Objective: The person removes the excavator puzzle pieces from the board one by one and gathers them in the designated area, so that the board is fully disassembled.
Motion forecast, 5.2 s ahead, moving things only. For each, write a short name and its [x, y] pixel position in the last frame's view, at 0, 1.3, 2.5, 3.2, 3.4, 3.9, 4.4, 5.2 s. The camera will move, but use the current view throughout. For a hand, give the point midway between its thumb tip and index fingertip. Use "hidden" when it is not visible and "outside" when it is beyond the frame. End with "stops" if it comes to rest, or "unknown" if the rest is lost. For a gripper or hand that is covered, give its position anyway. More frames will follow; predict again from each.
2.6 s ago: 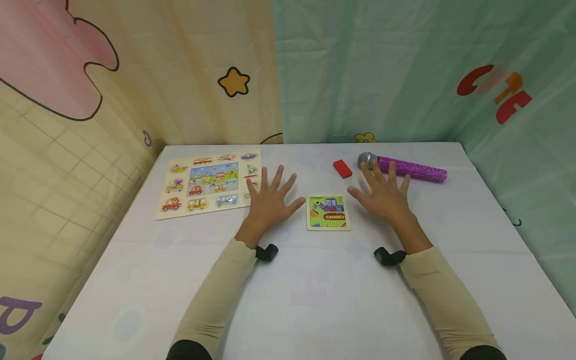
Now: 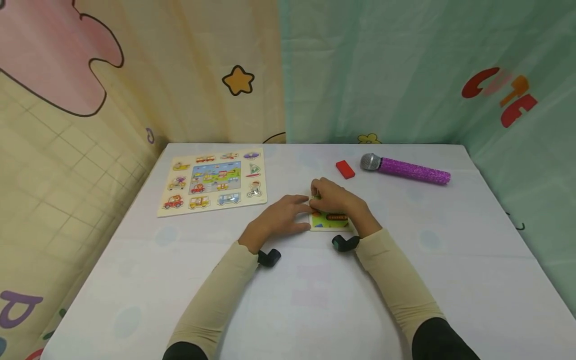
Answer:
green corner puzzle piece with dark spot: [317, 198] [376, 194] [379, 198] stops
right hand: [311, 200] [378, 189] [384, 194] [372, 188] [339, 195] [322, 205] [324, 203] [330, 199]

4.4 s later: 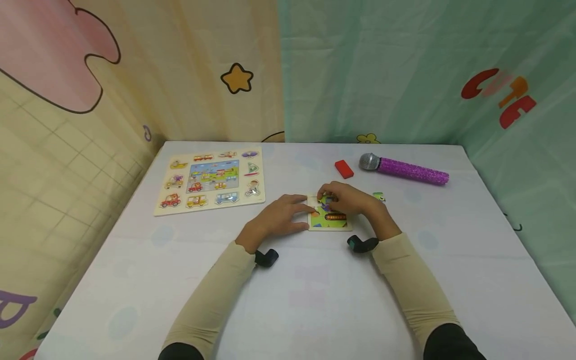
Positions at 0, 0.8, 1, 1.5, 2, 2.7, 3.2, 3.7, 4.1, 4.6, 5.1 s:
green and blue edge puzzle piece: [327, 202] [329, 201] [329, 197] [382, 184] [397, 194] stops
right hand: [322, 203] [329, 199] [332, 194] [389, 183] [404, 194] [404, 193] [405, 190] [336, 201] [334, 203] [335, 202] [338, 196]

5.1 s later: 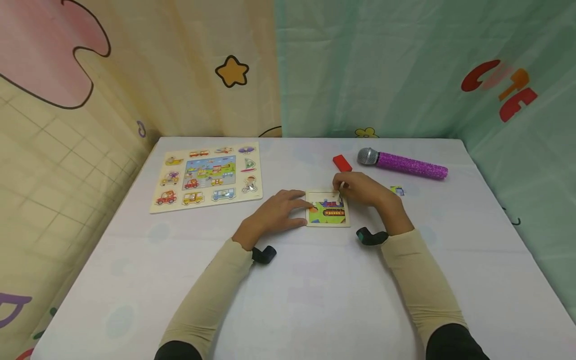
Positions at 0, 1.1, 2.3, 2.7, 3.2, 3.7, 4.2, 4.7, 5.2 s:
green and blue corner puzzle piece: [342, 192] [419, 191] stops
green and orange edge puzzle piece: [315, 209] [315, 209] [315, 209] [315, 209] [315, 209] [316, 207] [316, 207] [317, 206] [323, 194]
right hand: [337, 193] [419, 184] [417, 185] [403, 178] [317, 203] [317, 207] [318, 208] [320, 207] [329, 194]

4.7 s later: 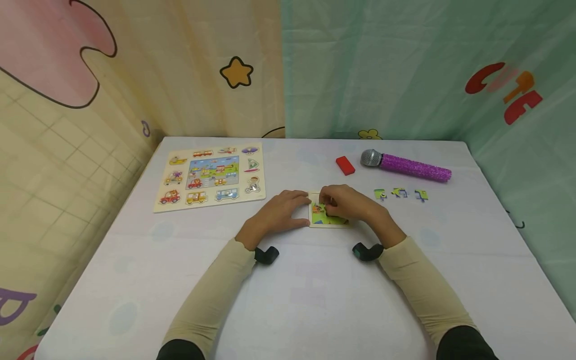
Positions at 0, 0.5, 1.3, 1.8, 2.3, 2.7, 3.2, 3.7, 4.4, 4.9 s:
green and orange edge puzzle piece: [320, 207] [326, 195] [387, 210] stops
right hand: [322, 208] [332, 195] [395, 211] [394, 212] [395, 209] [364, 200] [323, 209] [325, 208] [325, 207] [328, 203]

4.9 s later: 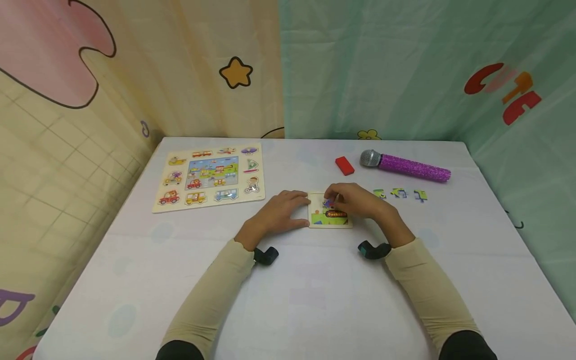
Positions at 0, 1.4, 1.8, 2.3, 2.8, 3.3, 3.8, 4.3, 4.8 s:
purple cross-shaped puzzle piece: [330, 203] [404, 205] stops
right hand: [327, 204] [408, 205] [408, 206] [407, 202] [349, 205] [342, 209] stops

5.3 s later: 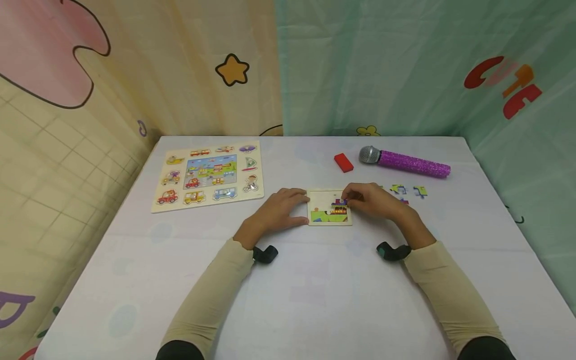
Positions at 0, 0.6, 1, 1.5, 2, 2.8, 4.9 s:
purple and red edge puzzle piece: [339, 204] [339, 204] [339, 205] [338, 205] [339, 205] [341, 198] [423, 206]

